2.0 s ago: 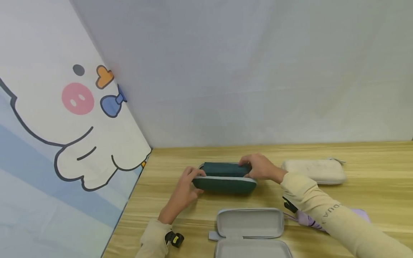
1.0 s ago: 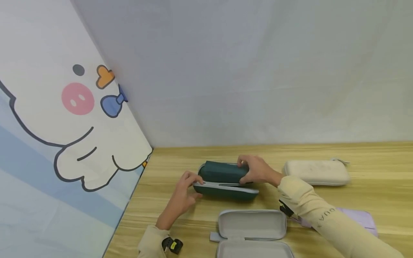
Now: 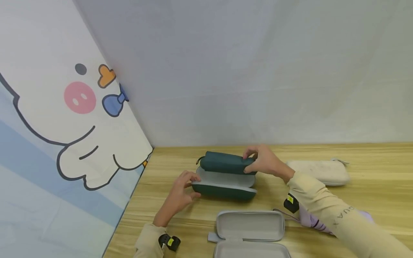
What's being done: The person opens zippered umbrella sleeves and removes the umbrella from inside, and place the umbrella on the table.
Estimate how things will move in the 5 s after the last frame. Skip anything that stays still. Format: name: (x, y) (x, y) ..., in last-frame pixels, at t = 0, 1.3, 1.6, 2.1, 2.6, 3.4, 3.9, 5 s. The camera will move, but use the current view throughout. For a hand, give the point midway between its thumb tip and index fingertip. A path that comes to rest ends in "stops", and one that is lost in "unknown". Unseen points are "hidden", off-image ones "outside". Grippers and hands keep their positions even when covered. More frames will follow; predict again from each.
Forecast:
left hand: (198, 185) (193, 189) (195, 188) (198, 186) (213, 174) (256, 163) (277, 159) (292, 175)
right hand: (239, 164) (237, 158) (238, 158) (240, 156) (248, 149) (303, 148) (331, 155) (331, 163)

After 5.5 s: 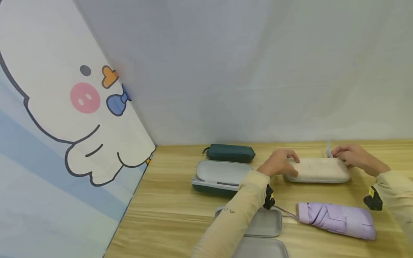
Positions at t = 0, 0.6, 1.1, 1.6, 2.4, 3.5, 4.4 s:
right hand: (323, 153) (327, 157) (326, 156) (326, 155) (332, 158) (337, 164) (343, 173)

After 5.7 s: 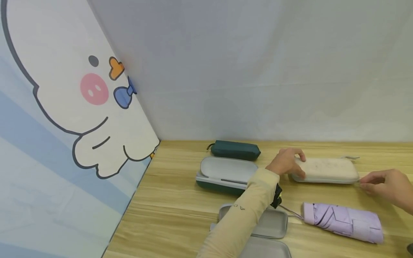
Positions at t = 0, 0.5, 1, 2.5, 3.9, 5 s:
right hand: (348, 183) (344, 183) (340, 183) (331, 184) (320, 181) (312, 181)

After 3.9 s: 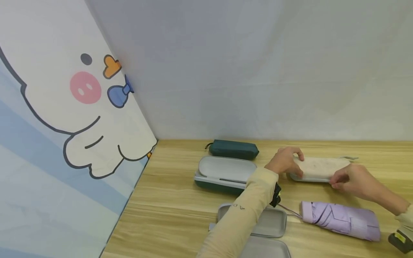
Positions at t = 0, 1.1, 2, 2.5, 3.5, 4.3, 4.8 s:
right hand: (321, 183) (314, 182) (303, 180) (299, 180) (294, 179) (301, 182) (303, 185)

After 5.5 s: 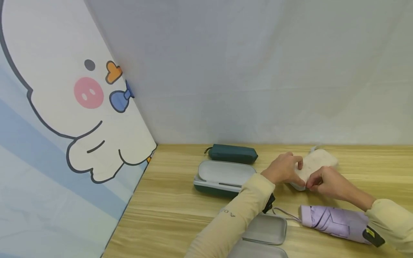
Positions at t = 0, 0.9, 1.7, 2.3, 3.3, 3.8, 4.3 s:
cream zippered hard case: (312, 168) (303, 166) (302, 167) (302, 166) (304, 168) (299, 168) (297, 166)
left hand: (293, 175) (299, 174) (304, 171) (304, 173) (300, 170) (301, 168) (297, 165)
right hand: (301, 186) (309, 185) (311, 189) (310, 190) (303, 192) (298, 191) (296, 188)

